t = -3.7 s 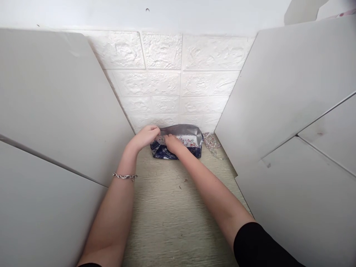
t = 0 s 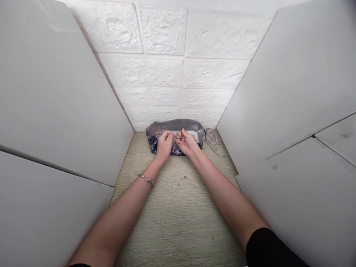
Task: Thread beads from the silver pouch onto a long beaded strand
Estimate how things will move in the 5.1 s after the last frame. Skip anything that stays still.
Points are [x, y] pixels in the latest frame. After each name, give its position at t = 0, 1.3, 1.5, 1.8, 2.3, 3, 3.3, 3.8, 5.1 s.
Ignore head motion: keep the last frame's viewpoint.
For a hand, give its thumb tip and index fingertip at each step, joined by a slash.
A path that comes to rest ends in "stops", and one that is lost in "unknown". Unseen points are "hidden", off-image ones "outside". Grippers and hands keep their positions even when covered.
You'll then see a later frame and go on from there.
thin beaded strand: [175, 136] [178, 134] [177, 135] [175, 137] [173, 134] [180, 124] [188, 125] [186, 128] [185, 129]
left hand: [173, 134]/[174, 137] [179, 136]/[181, 138] [177, 135]/[179, 139] [174, 133]/[176, 141] [173, 129]/[172, 136] [180, 122]/[183, 128] [186, 127]/[190, 130] [186, 128]/[187, 137] [186, 128]/[185, 137]
right hand: [181, 129]/[183, 132] [181, 129]/[177, 132] [180, 130]/[177, 132] [178, 131]/[176, 132] [175, 130]/[171, 130] [185, 122]/[181, 122] [191, 122]/[188, 120] [189, 125]/[184, 123] [186, 128]/[183, 125]

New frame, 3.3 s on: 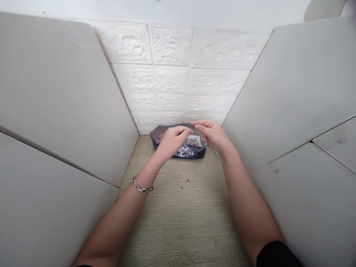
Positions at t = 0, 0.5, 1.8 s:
left hand: [190, 131]/[194, 134] [191, 132]/[191, 140] [190, 132]/[189, 141]
right hand: [196, 126]/[192, 124] [193, 129]/[189, 127] [191, 131]/[187, 129]

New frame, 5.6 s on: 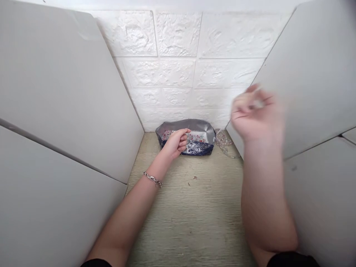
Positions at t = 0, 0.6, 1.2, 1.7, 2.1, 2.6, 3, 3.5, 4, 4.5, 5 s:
thin beaded strand: [189, 132] [188, 134] [188, 138] [188, 138] [187, 139] [186, 139] [186, 140] [185, 139] [186, 140] [186, 138] [189, 141]
left hand: [189, 131]/[189, 133] [185, 131]/[186, 133] [187, 137]/[187, 139] [188, 138]/[189, 141] [188, 139]/[186, 142] [186, 139]/[185, 142] [185, 139]/[184, 142] [185, 139]/[184, 142] [186, 139]/[185, 143] [185, 136]/[188, 142] [189, 139]/[188, 141]
right hand: [242, 101]/[245, 95] [198, 127]/[198, 127] [190, 133]/[192, 135] [190, 132]/[190, 136] [189, 133]/[190, 137] [188, 134]/[189, 138] [188, 135]/[189, 138] [186, 136]/[187, 139] [186, 136]/[187, 140] [189, 132]/[191, 140] [191, 135]/[192, 137]

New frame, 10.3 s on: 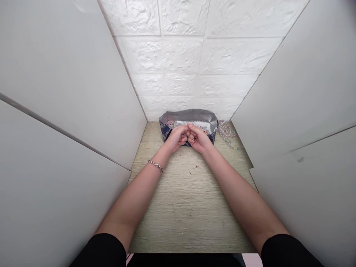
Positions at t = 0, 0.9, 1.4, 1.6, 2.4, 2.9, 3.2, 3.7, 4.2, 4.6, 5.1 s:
right hand: [189, 125]/[188, 127] [191, 124]/[190, 125] [192, 129]/[194, 125] [195, 124]/[194, 125] [194, 122]/[193, 126] [195, 121]/[192, 125] [195, 121]/[192, 125] [195, 121]/[191, 124] [193, 121]/[191, 125] [191, 123]/[189, 126] [188, 126]/[187, 128]

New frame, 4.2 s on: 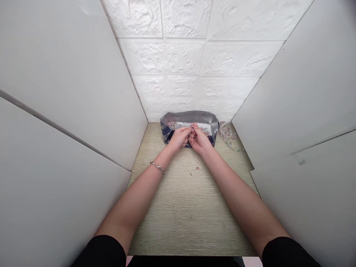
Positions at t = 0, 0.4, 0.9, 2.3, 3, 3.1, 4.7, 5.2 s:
left hand: [192, 129]/[193, 132] [191, 129]/[189, 133] [188, 129]/[185, 132] [189, 130]/[189, 133] [188, 130]/[188, 133] [188, 130]/[188, 133] [188, 126]/[188, 134] [193, 131]/[192, 135]
right hand: [194, 123]/[192, 126] [192, 124]/[190, 127] [189, 127]/[188, 129] [193, 124]/[191, 128] stops

